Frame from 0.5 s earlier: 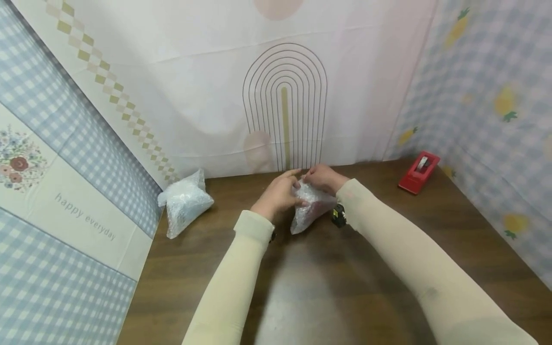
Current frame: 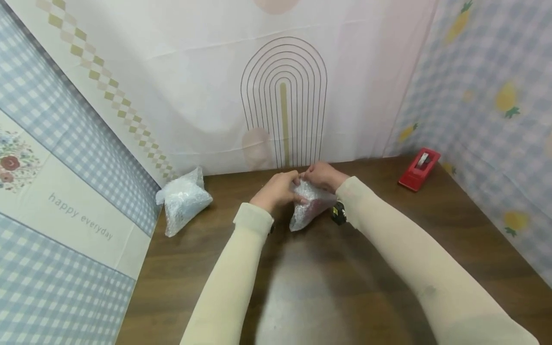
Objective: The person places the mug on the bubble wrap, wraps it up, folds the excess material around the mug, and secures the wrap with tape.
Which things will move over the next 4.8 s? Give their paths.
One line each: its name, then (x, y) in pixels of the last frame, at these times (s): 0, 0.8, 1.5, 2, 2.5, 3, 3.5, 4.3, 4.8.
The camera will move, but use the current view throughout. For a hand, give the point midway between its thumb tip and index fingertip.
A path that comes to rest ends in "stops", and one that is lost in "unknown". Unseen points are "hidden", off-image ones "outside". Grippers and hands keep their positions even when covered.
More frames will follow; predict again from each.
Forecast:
left hand: (305, 194) (304, 194) (303, 195) (303, 196) (303, 196) (304, 196) (305, 191) (316, 189) unknown
right hand: (308, 181) (306, 182) (319, 185) (325, 200) (322, 203) (323, 204) (347, 205) (354, 224) unknown

